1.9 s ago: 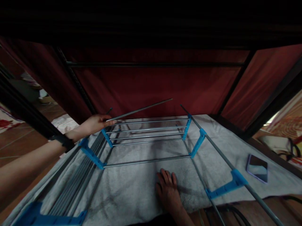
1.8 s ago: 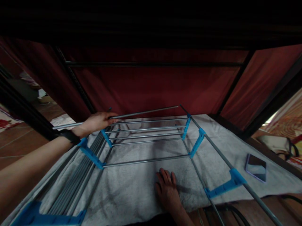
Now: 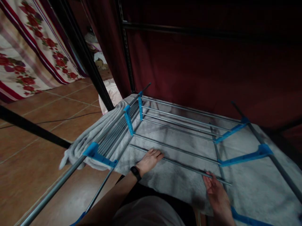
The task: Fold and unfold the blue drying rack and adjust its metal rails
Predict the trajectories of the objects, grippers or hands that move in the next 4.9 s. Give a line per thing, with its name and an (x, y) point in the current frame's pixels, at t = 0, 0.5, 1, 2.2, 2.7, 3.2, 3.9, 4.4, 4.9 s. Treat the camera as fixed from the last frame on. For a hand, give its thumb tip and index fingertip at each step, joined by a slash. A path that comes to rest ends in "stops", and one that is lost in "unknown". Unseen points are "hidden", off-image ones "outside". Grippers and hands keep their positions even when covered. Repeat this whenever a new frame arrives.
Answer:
left hand: (158, 159)/(164, 157) (163, 161)/(166, 157) (162, 159)/(167, 157) (167, 161)/(169, 159) (166, 159)/(168, 157) (168, 163)/(170, 161) (168, 161)/(169, 159) stops

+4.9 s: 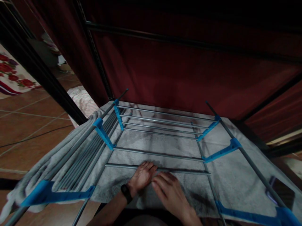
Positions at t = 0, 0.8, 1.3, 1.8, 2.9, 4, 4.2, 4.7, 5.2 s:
gray metal rod: (158, 169) (158, 169) (157, 169) (156, 167) (161, 155) (161, 152) stops
left hand: (154, 172)/(157, 170) (150, 173)/(157, 170) (150, 171)/(156, 169) (147, 170)/(155, 166) (156, 159)/(159, 156) (158, 155)/(161, 153) stops
right hand: (154, 183)/(151, 187) (194, 176)/(194, 173) (198, 172)/(196, 170) (196, 172)/(196, 171) (201, 156)/(201, 158) (205, 159)/(205, 159) (213, 163)/(217, 162) (211, 161)/(215, 156) (211, 162)/(214, 156)

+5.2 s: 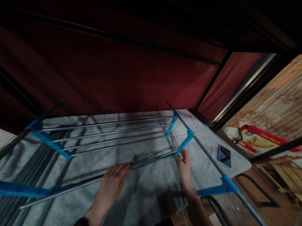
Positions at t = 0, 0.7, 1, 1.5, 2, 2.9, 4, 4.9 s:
gray metal rod: (131, 167) (131, 167) (131, 166) (131, 168) (125, 171) (124, 172) (121, 166) (135, 159)
left hand: (127, 171)/(130, 167) (126, 171)/(131, 167) (127, 172)/(131, 167) (127, 172)/(132, 166) (128, 173)/(132, 168) (130, 174)/(132, 169) (120, 172)/(125, 162) (129, 165)/(137, 156)
right hand: (179, 156)/(181, 149) (179, 156)/(182, 149) (179, 157)/(182, 149) (181, 154)/(182, 147) (180, 156)/(182, 150) (179, 153)/(180, 152) (181, 153)/(185, 147) (195, 139)/(193, 133)

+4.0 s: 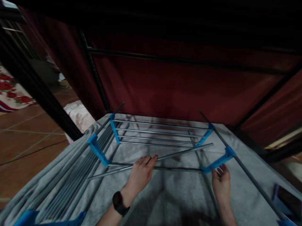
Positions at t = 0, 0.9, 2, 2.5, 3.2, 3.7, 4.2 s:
gray metal rod: (156, 159) (167, 157) (167, 152) (167, 152) (163, 152) (158, 152) (158, 150)
left hand: (154, 164)/(159, 157) (162, 161)/(169, 156) (163, 155)/(169, 152) stops
right hand: (213, 170)/(219, 165) (238, 158)/(234, 151) (238, 159)/(233, 150) (237, 160)/(233, 150) (199, 159)/(197, 145) (178, 157)/(171, 151) (179, 157)/(172, 151)

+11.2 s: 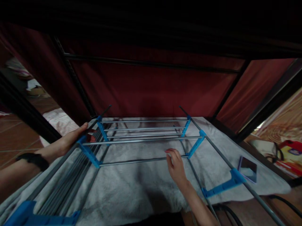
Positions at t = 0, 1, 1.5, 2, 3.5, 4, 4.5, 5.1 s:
gray metal rod: hidden hidden hidden hidden hidden hidden (40, 132) (113, 123)
right hand: (169, 156)/(165, 152) (193, 150)/(195, 149) (193, 151)/(195, 148) (193, 151)/(195, 147) (183, 172)/(184, 166) (181, 172)/(181, 166) stops

